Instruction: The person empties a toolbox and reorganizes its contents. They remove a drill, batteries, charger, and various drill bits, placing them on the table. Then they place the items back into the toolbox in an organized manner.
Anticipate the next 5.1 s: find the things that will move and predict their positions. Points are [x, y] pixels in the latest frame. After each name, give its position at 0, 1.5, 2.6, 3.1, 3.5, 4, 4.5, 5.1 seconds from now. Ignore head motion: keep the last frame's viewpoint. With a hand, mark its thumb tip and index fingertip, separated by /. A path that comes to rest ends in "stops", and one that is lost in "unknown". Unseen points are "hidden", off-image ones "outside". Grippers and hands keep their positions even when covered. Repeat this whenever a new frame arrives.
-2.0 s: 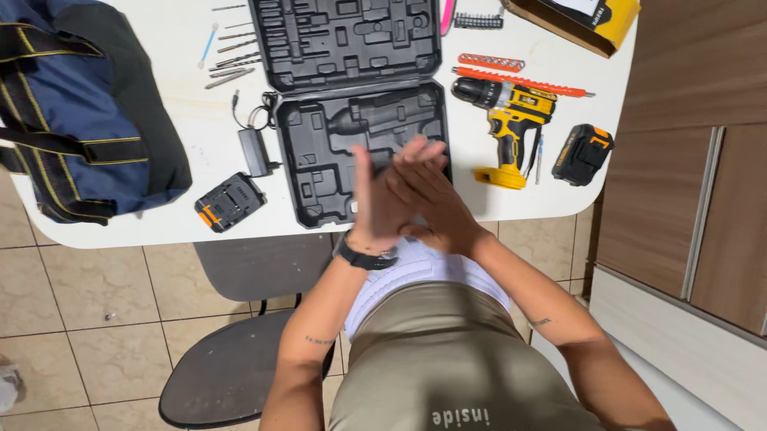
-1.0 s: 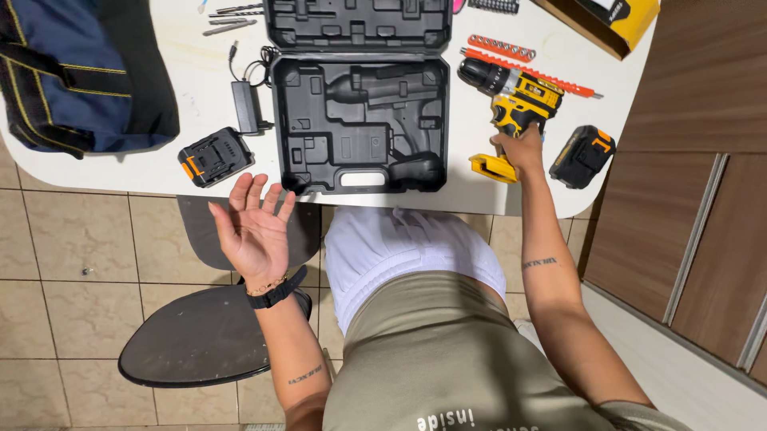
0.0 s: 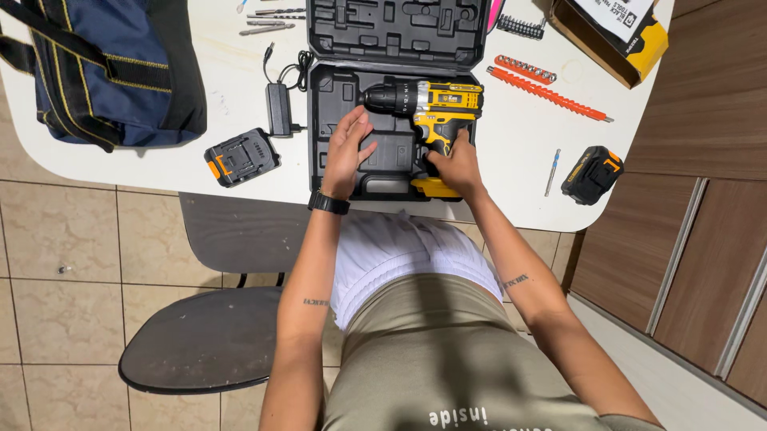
black battery with orange latch: [242, 157] [242, 157] [244, 150] [241, 153] [241, 158] [367, 152] [391, 154] [392, 152]
left hand: [362, 119]/[362, 107] [358, 119]/[352, 104] [255, 182]/[222, 129] [252, 180]/[214, 141] [272, 175]/[212, 152] [362, 170]/[357, 128] [383, 184]/[395, 133] [391, 179]/[392, 135]
right hand: [432, 152]/[451, 135] [415, 145]/[449, 129] [453, 128]/[473, 108] [463, 132]/[483, 113] [450, 130]/[468, 109] [464, 137]/[479, 118] [487, 155]/[501, 140] [470, 155]/[483, 136]

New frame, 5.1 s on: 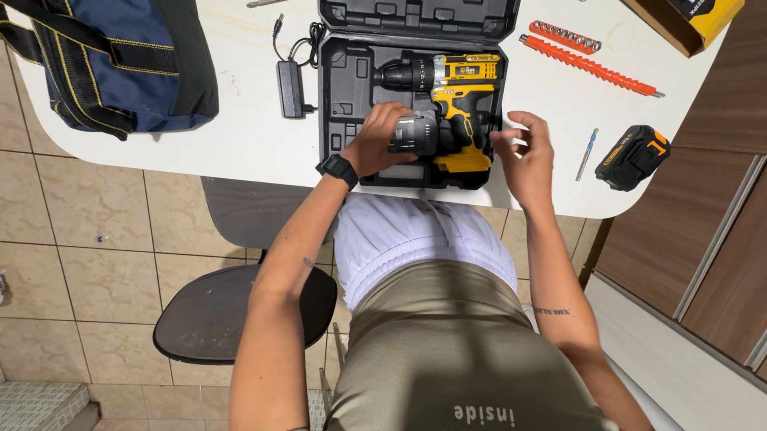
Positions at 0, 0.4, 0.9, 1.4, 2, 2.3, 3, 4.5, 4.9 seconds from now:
black battery with orange latch: [633, 157] [633, 157] [633, 157] [633, 157] [633, 157] [632, 142] [592, 81] [363, 80] [363, 80]
black charger with cord: [290, 89] [290, 89] [290, 89] [278, 79] [246, 107] [241, 109] [269, 111] [258, 107] [249, 102]
left hand: [409, 161]/[412, 114] [407, 166]/[410, 114] [314, 96]/[273, 71] [295, 86]/[270, 80] [264, 110]/[228, 104] [260, 112]/[225, 106] [460, 197]/[469, 154] [292, 110]/[259, 88] [268, 102]/[238, 88]
right hand: [495, 138]/[510, 117] [456, 144]/[471, 118] [441, 151]/[464, 112] [459, 133]/[481, 101] [556, 138]/[593, 120] [607, 144]/[678, 139] [581, 92]/[628, 56] [386, 104]/[402, 43] [441, 112]/[454, 81]

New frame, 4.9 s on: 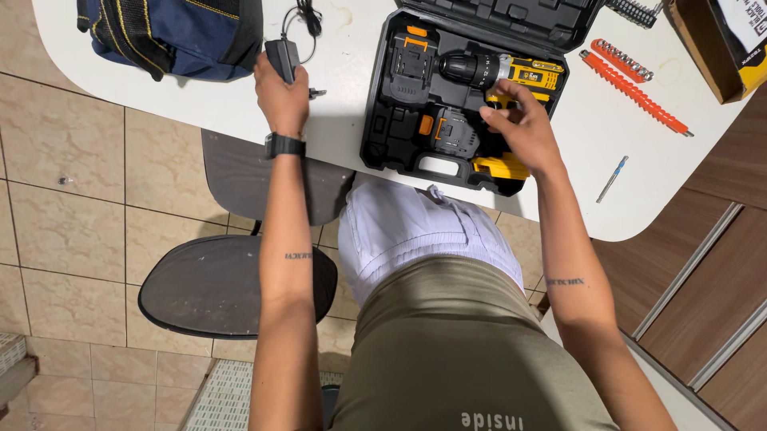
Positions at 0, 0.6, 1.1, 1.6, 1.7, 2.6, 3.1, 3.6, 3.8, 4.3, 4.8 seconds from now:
black charger with cord: [283, 62] [395, 126] [396, 129] [390, 130] [388, 132] [391, 145] stops
left hand: [302, 67]/[271, 45] [404, 144]/[389, 104] [393, 131]/[390, 105] [392, 112]/[370, 69] [392, 112]/[374, 70] [429, 79]/[430, 31] [434, 59]/[441, 30] [439, 62]/[431, 43] [442, 71]/[452, 37] [496, 122]/[511, 75] [489, 135]/[517, 84]
right hand: [484, 112]/[499, 82] [433, 123]/[436, 85] [428, 117]/[428, 98] [429, 121]/[433, 103] [437, 122]/[439, 101] [428, 97]/[446, 51] [424, 111]/[441, 64] [426, 102]/[449, 56] [423, 100]/[454, 55] [538, 154]/[570, 127] [513, 167]/[543, 138]

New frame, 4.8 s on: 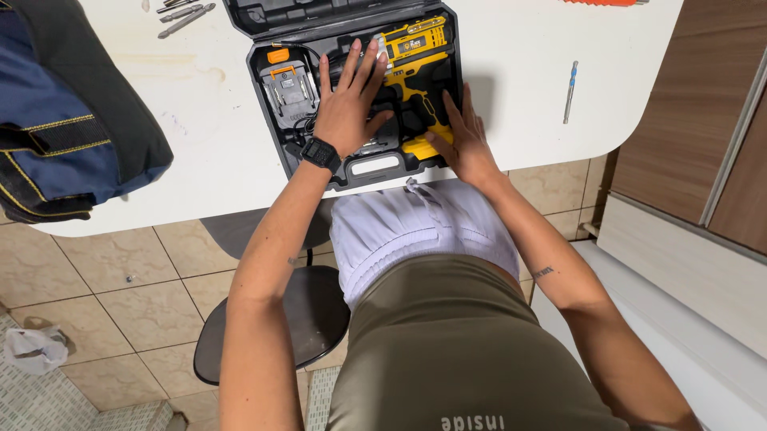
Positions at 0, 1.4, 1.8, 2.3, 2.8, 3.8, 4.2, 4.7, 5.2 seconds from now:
gray metal drill bit: [187, 20] [187, 20] [187, 20] [187, 20] [187, 20] outside outside outside [296, 3]
left hand: [388, 115]/[383, 54] [307, 149]/[261, 130] [309, 148]/[261, 126] [254, 109]/[235, 92] [213, 75]/[200, 60] [248, 5]/outside outside [246, 0]/outside outside/[247, 2]
right hand: [429, 136]/[450, 91] [419, 119]/[446, 108] [418, 117]/[446, 110] [456, 75]/[475, 46] [448, 80]/[463, 48] outside outside outside outside

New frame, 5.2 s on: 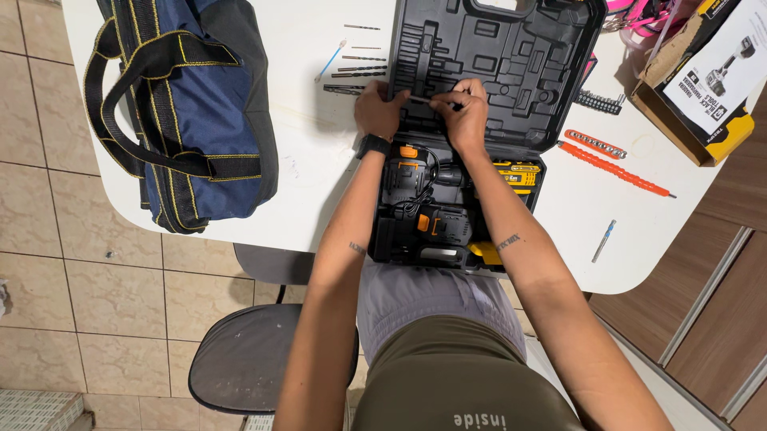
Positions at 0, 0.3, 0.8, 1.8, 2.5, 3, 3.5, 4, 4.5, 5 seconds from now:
gray metal drill bit: [343, 92] [343, 92] [343, 92] [343, 92] [343, 92] [343, 92] [344, 95] [413, 80] [412, 86] [412, 91]
left hand: [407, 92]/[389, 91] [404, 92]/[386, 92] [403, 95]/[384, 94] [406, 96]/[380, 90] [398, 91]/[381, 88] [381, 99]/[367, 87] [339, 97]/[334, 94] [416, 82]/[404, 63] [404, 84]/[379, 72] [404, 85]/[386, 78]
right hand: [432, 105]/[439, 95] [432, 102]/[461, 86] [432, 107]/[474, 72] [419, 103]/[464, 70] [423, 104]/[464, 68] [427, 103]/[467, 68] [475, 122]/[497, 108] [423, 91]/[421, 78] [418, 92]/[416, 83] [414, 96]/[414, 83]

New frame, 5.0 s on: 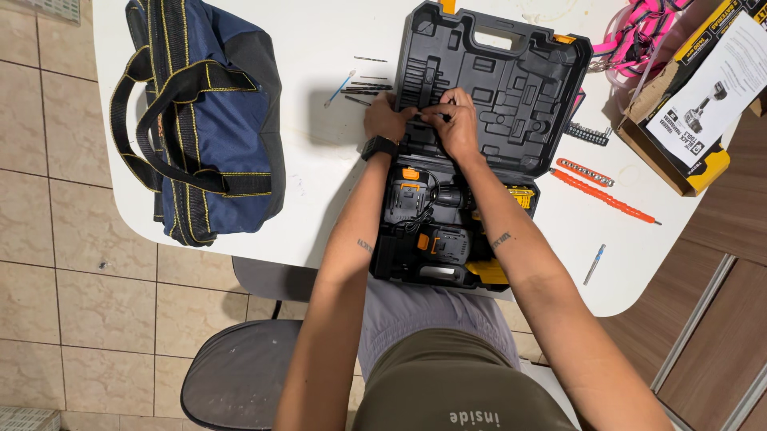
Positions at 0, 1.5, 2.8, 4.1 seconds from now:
dark twist drill bit: [361, 102] [361, 102] [430, 120] [432, 120]
left hand: [415, 109]/[397, 101] [414, 106]/[393, 97] [421, 111]/[414, 106] [418, 108]/[395, 102]
right hand: [424, 120]/[425, 108] [422, 115]/[456, 95] [446, 122]/[442, 113] [445, 116]/[466, 106]

